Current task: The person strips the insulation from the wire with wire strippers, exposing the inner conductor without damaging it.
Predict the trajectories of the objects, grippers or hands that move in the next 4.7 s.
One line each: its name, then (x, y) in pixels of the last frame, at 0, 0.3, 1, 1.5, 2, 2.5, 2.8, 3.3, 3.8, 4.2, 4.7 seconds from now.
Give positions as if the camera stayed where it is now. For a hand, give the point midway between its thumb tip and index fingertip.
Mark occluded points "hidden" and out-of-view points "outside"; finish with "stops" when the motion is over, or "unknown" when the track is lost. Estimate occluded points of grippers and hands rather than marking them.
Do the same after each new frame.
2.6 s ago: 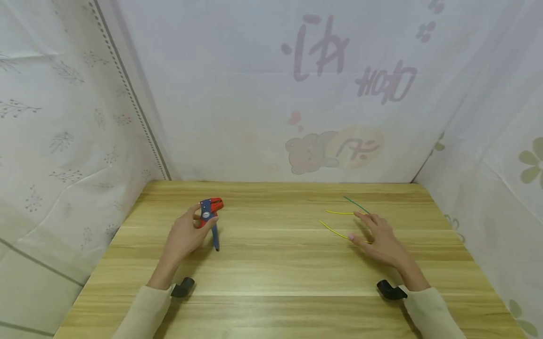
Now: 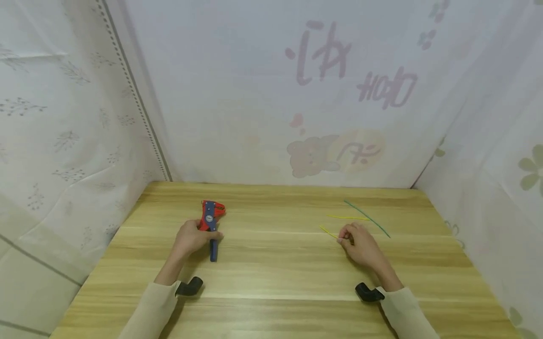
red and blue wire stripper: (210, 222) (211, 224) (219, 229) (225, 227) (232, 228) (235, 229) (240, 229) (249, 230) (257, 232) (260, 234) (265, 233)
long yellow wire: (339, 238) (340, 237) (337, 234) (333, 232) (330, 229) (325, 226) (322, 225) (319, 223) (315, 219) (313, 218) (311, 215)
left hand: (209, 233) (210, 235) (219, 237) (228, 230) (236, 232) (242, 239) (247, 238) (256, 238) (264, 241) (267, 243) (272, 243)
right hand: (335, 242) (336, 240) (332, 237) (329, 234) (324, 233) (320, 230) (318, 228) (315, 225) (312, 223) (310, 221) (307, 218)

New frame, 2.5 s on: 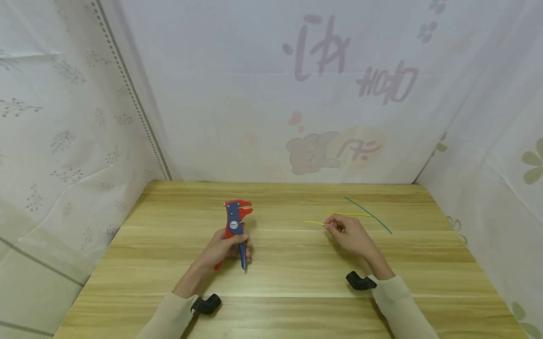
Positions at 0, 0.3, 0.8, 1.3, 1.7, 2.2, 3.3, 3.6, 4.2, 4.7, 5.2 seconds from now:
red and blue wire stripper: (235, 228) (240, 227) (249, 228) (256, 230) (260, 232) (265, 231) stops
long yellow wire: (326, 224) (322, 222) (319, 220) (316, 217) (313, 216) (310, 213) (308, 214) stops
left hand: (242, 237) (247, 236) (256, 237) (264, 240) (267, 241) (272, 241) (276, 245) stops
right hand: (320, 228) (318, 226) (315, 222) (312, 220) (310, 219) (307, 216) (304, 216) stops

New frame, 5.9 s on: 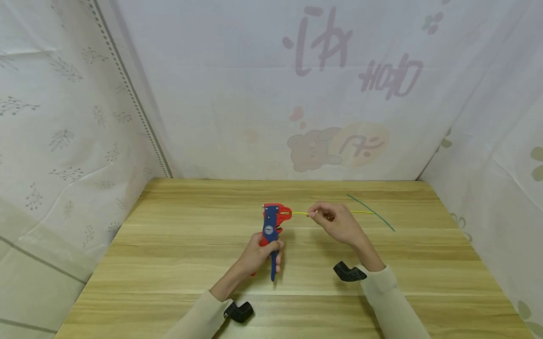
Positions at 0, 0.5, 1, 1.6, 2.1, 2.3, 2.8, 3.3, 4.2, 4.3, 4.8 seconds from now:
red and blue wire stripper: (270, 233) (271, 234) (271, 234) (271, 235) (269, 233) (267, 232) (265, 231) (261, 229) (255, 227) stops
long yellow wire: (308, 214) (310, 214) (311, 216) (311, 217) (311, 217) (309, 216) (311, 210) (317, 207) (331, 206) (333, 208) (337, 211)
left hand: (278, 246) (279, 248) (279, 250) (278, 252) (275, 250) (274, 247) (275, 245) (270, 243) (262, 239) stops
right hand: (304, 217) (305, 217) (306, 217) (306, 218) (305, 218) (304, 218) (307, 213) (313, 210) (328, 208) (329, 208) (333, 214)

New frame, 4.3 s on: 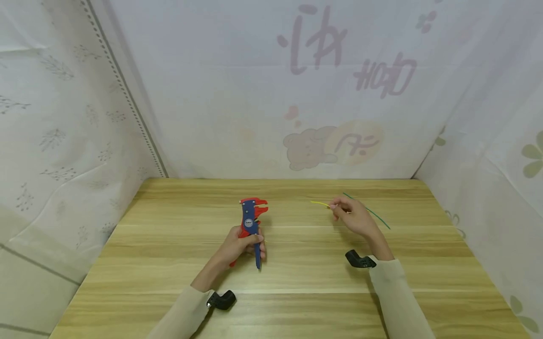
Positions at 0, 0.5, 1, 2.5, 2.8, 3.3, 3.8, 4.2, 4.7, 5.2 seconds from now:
long yellow wire: (329, 206) (332, 210) (336, 214) (339, 223) stops
short yellow wire: (354, 210) (354, 210) (354, 210) (354, 210) (354, 210) (341, 212) (344, 214) (345, 210) (345, 207) (341, 209)
right hand: (325, 207) (329, 212) (333, 218) (339, 214) (341, 209) (339, 213) (341, 214) (344, 210) (342, 209) (336, 210)

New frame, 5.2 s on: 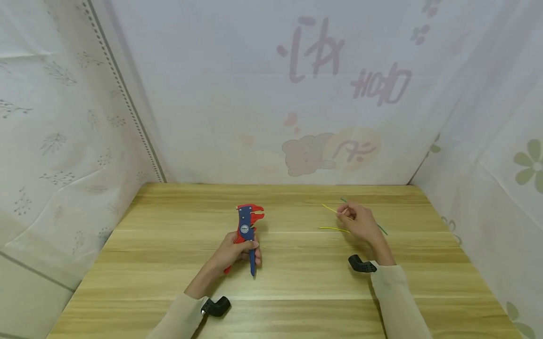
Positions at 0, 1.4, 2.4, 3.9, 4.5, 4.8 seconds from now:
red and blue wire stripper: (245, 232) (258, 228) (268, 226) (273, 232) stops
short yellow wire: (338, 213) (328, 209) (323, 209) (316, 212) (312, 215) (311, 215)
left hand: (253, 245) (266, 241) (277, 240) (282, 247) stops
right hand: (333, 215) (323, 212) (318, 213) (310, 215) (306, 218) (305, 219)

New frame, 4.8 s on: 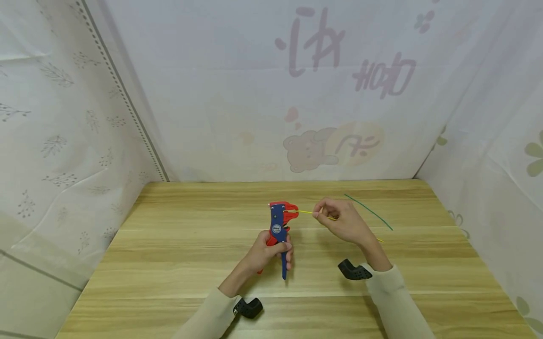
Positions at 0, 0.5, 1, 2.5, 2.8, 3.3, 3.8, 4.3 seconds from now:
red and blue wire stripper: (277, 232) (278, 232) (278, 232) (275, 231) (274, 230) (267, 228) (262, 229) (258, 229)
short yellow wire: (314, 213) (313, 214) (312, 214) (315, 214) (317, 211) (321, 208) (324, 208) (327, 209)
left hand: (286, 248) (285, 249) (284, 249) (281, 248) (283, 245) (275, 241) (270, 241) (267, 242)
right hand: (308, 217) (307, 217) (307, 218) (310, 217) (312, 216) (316, 212) (320, 211) (323, 212)

